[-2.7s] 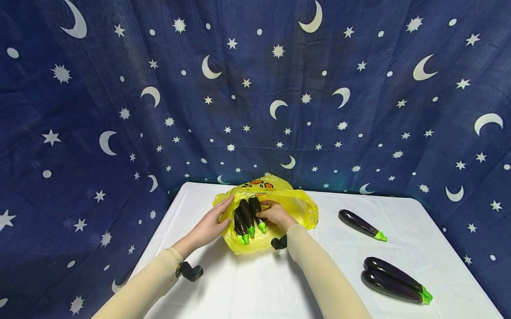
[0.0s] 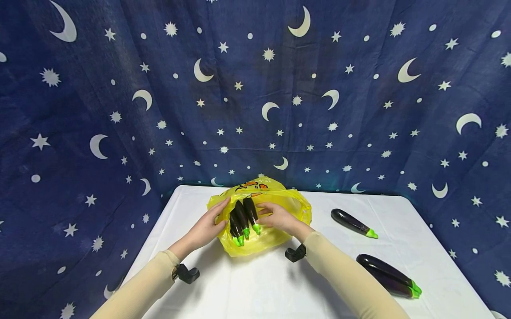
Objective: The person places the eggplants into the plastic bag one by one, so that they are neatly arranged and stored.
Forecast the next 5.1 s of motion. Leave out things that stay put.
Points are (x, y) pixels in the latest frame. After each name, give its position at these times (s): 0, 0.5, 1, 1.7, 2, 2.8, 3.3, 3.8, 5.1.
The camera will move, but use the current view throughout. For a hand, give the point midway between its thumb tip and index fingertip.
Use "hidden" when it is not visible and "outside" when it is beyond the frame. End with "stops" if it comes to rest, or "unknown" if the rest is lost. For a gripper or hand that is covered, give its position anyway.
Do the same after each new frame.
right hand: (258, 215) (262, 216) (272, 216) (291, 213) (300, 213) (332, 207) (343, 207) (348, 210) (360, 221)

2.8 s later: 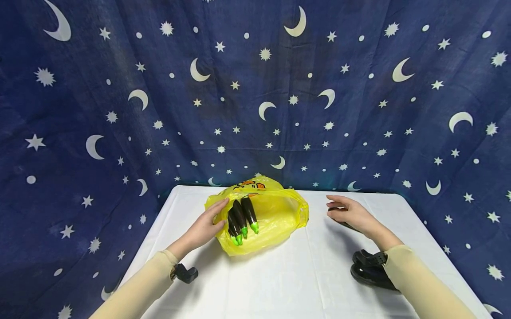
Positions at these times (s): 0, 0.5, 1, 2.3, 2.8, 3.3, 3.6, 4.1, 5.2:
right hand: (329, 205) (339, 205) (344, 208) (356, 218) (356, 218) (355, 220) (353, 221) stops

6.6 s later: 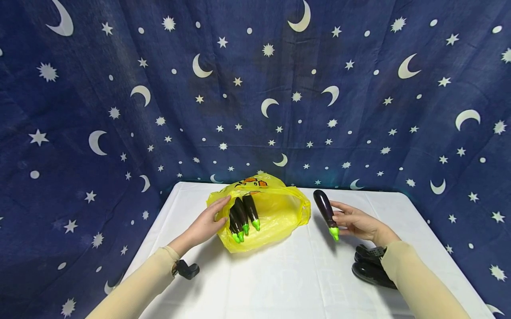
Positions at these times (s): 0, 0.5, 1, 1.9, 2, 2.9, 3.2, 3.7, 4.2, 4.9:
dark purple eggplant with green stem: (327, 213) (314, 219) (299, 222) (276, 219) (274, 219) (266, 211) (265, 209) (263, 207) stops
right hand: (334, 212) (320, 217) (306, 220) (281, 216) (279, 216) (270, 204) (268, 202) (265, 202) stops

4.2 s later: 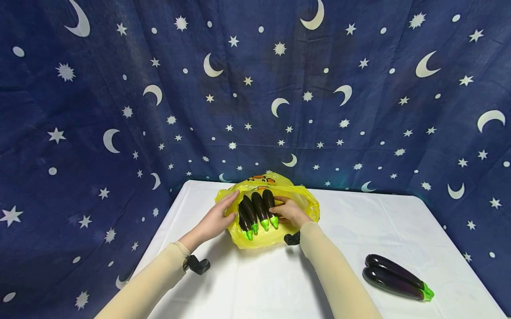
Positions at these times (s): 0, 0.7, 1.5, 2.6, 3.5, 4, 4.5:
right hand: (272, 205) (272, 205) (275, 204) (285, 216) (324, 223) (347, 231) (370, 247)

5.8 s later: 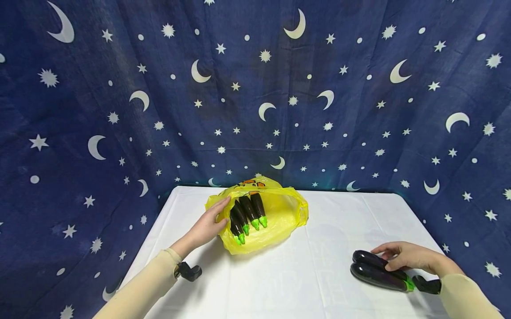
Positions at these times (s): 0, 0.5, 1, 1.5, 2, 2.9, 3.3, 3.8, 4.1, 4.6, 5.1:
dark purple eggplant with green stem: (381, 265) (381, 265) (381, 265) (380, 264) (379, 261) (361, 234) (348, 226) (331, 221) (318, 218) (299, 216) (282, 213)
right hand: (385, 264) (386, 265) (386, 265) (385, 264) (385, 260) (367, 227) (354, 219) (337, 215) (324, 213) (305, 211) (289, 208)

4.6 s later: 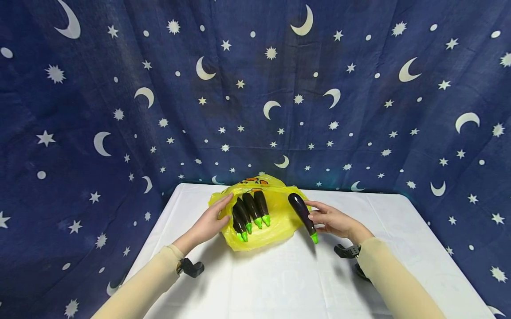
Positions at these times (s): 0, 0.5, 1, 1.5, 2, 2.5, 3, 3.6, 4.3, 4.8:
dark purple eggplant with green stem: (303, 216) (286, 212) (278, 211) (272, 209) stops
right hand: (309, 210) (292, 207) (283, 204) (276, 201) (275, 199) (276, 198) (275, 198) (276, 201) (278, 209) (287, 213)

